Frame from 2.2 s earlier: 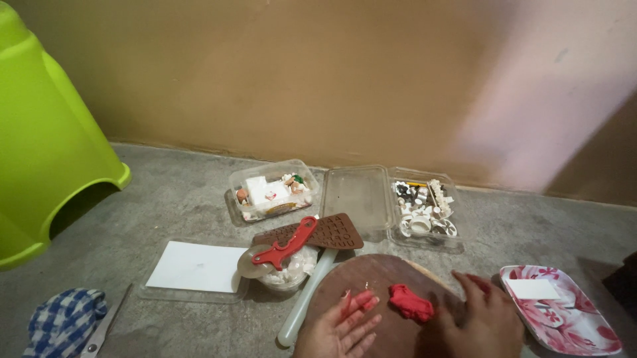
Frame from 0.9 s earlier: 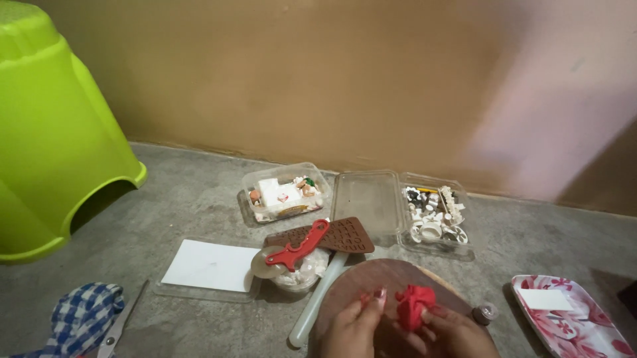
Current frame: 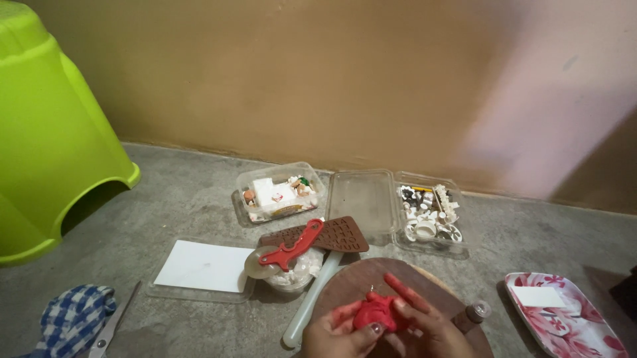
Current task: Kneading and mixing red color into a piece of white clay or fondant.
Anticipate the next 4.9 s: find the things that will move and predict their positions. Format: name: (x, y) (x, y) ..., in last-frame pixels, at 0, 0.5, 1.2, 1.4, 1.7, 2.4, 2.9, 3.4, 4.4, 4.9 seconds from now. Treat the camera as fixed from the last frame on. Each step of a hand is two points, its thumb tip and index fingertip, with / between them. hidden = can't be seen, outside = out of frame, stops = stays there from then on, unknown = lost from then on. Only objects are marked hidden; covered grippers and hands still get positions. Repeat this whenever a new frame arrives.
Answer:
red fondant lump: (375, 313) (375, 310) (368, 317) (364, 319) (380, 310) (390, 317) (385, 307) (386, 324) (377, 313) (380, 324)
left hand: (373, 324)/(362, 308) (363, 322)/(345, 297) (340, 291)/(365, 306) (330, 281)/(367, 291) (389, 320)/(380, 313) (379, 330)/(379, 314) (367, 319)/(376, 307) (355, 302)/(345, 299) (358, 298)/(362, 300) (363, 314)/(353, 285)
right hand: (401, 299)/(386, 281) (404, 299)/(380, 292) (378, 318)/(390, 278) (378, 317)/(376, 303) (401, 311)/(384, 307) (410, 298)/(395, 300) (425, 289)/(402, 292) (363, 337)/(373, 317) (397, 302)/(388, 299) (399, 317)/(399, 299)

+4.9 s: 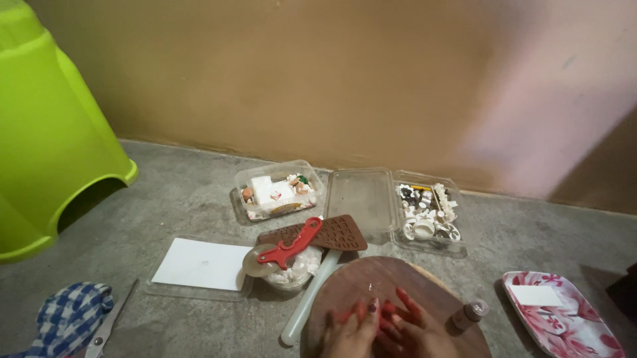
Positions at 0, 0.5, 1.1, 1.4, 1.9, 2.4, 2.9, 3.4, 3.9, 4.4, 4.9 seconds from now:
red fondant lump: (378, 320) (364, 314) (361, 312) (363, 313) (367, 317) stops
small food coloring bottle: (470, 315) (459, 316) (427, 296) (364, 312) (377, 306) (389, 296) (384, 298) (384, 302) (386, 302) (387, 307) (389, 310)
left hand: (361, 310)/(351, 282) (335, 296)/(333, 299) (343, 297)/(339, 289) (355, 302)/(359, 290) (360, 305)/(359, 286) (359, 288)/(351, 292) (362, 307)/(365, 278) (359, 303)/(359, 279) (366, 304)/(362, 275) (364, 313)/(359, 289) (358, 309)/(350, 294)
right hand: (397, 314)/(397, 296) (471, 297)/(510, 281) (425, 298)/(423, 287) (376, 309)/(378, 308) (393, 306)/(385, 303) (404, 298)/(400, 293) (401, 294)/(392, 297) (395, 308)/(397, 293) (397, 304)/(392, 294) (393, 313)/(390, 296) (401, 314)/(392, 298)

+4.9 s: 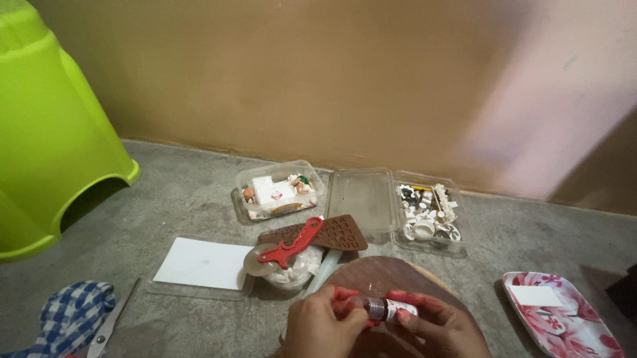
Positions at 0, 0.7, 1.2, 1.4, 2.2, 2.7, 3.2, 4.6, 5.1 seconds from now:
small food coloring bottle: (390, 310) (396, 293) (383, 302) (380, 302) (375, 301) (382, 301) (379, 311) (398, 306) (447, 290)
left hand: (359, 309)/(351, 295) (336, 303)/(332, 296) (323, 297)/(333, 292) (323, 293)/(334, 296) (325, 295)/(334, 297) stops
right hand: (402, 314)/(393, 299) (411, 292)/(407, 274) (404, 301)/(401, 288) (406, 300)/(403, 286) (403, 296)/(401, 286) (409, 298)/(405, 285) (403, 308)/(403, 288) (408, 314)/(394, 289) (453, 298)/(457, 267)

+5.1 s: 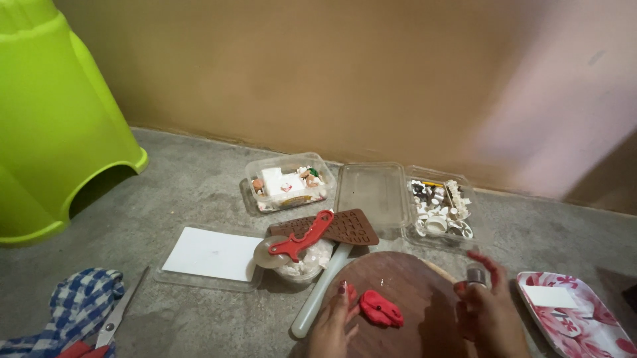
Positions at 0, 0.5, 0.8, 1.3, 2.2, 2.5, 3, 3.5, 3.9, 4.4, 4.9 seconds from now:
red fondant lump: (380, 309) (380, 309) (380, 309) (380, 309) (400, 332) (409, 345) outside outside outside outside outside
small food coloring bottle: (475, 282) (490, 276) (505, 294) (515, 320) outside stops
left hand: (339, 290)/(347, 288) (340, 288)/(347, 289) (342, 289)/(350, 288) (345, 288)/(352, 291) (355, 321)/(364, 308) (361, 343)/(371, 329) outside outside outside outside outside
right hand: (470, 293)/(475, 262) (488, 274)/(493, 261) (495, 296)/(505, 281) (454, 293)/(454, 284) (429, 336)/(405, 323) (456, 351)/(421, 334) outside/(432, 352) outside outside outside outside

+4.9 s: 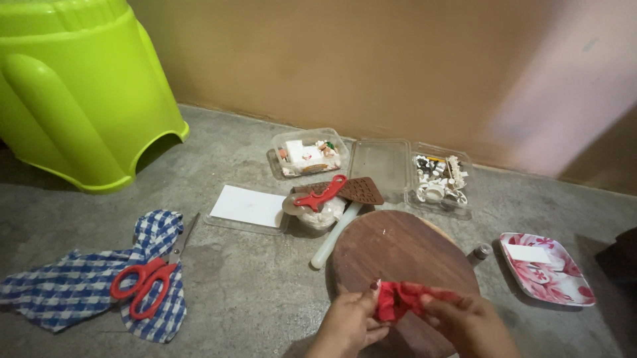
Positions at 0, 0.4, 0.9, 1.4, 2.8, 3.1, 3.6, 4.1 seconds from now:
red fondant lump: (400, 299) (403, 309) (401, 309) (394, 293) (401, 307) (415, 298) (388, 290) (399, 313)
left hand: (369, 289)/(384, 302) (390, 298)/(398, 313) (408, 317)/(397, 304) (374, 286)/(386, 299) (392, 302)/(386, 308) (404, 299)/(397, 319) (394, 300)/(398, 307) (393, 297)/(396, 312)
right hand: (435, 296)/(419, 289) (398, 317)/(406, 278) (410, 300)/(409, 302) (438, 284)/(412, 281) (407, 302)/(404, 300) (447, 283)/(435, 281) (404, 304)/(413, 275) (403, 316)/(402, 296)

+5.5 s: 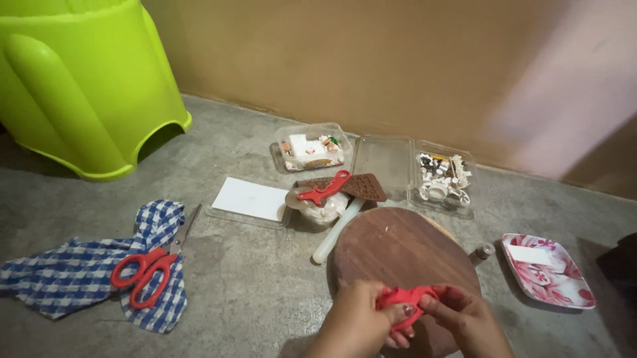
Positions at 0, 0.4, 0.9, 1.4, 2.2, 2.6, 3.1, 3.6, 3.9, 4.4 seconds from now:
red fondant lump: (406, 303) (404, 295) (406, 294) (399, 282) (433, 307) (398, 295) (402, 283) (393, 282) (394, 293) (434, 304)
left hand: (408, 307)/(409, 307) (401, 280)/(407, 314) (402, 287)/(404, 292) (366, 266)/(386, 286) (430, 336)/(424, 332) (407, 298)/(407, 311) (360, 268)/(370, 277) (392, 283)/(405, 290) (408, 297)/(399, 306) (434, 332)/(423, 337)
right hand: (428, 303)/(423, 295) (409, 311)/(425, 267) (420, 307)/(423, 298) (437, 288)/(452, 256) (444, 289)/(434, 292) (398, 321)/(399, 284) (441, 289)/(446, 288) (412, 303)/(407, 288) (405, 314)/(399, 273) (441, 288)/(448, 263)

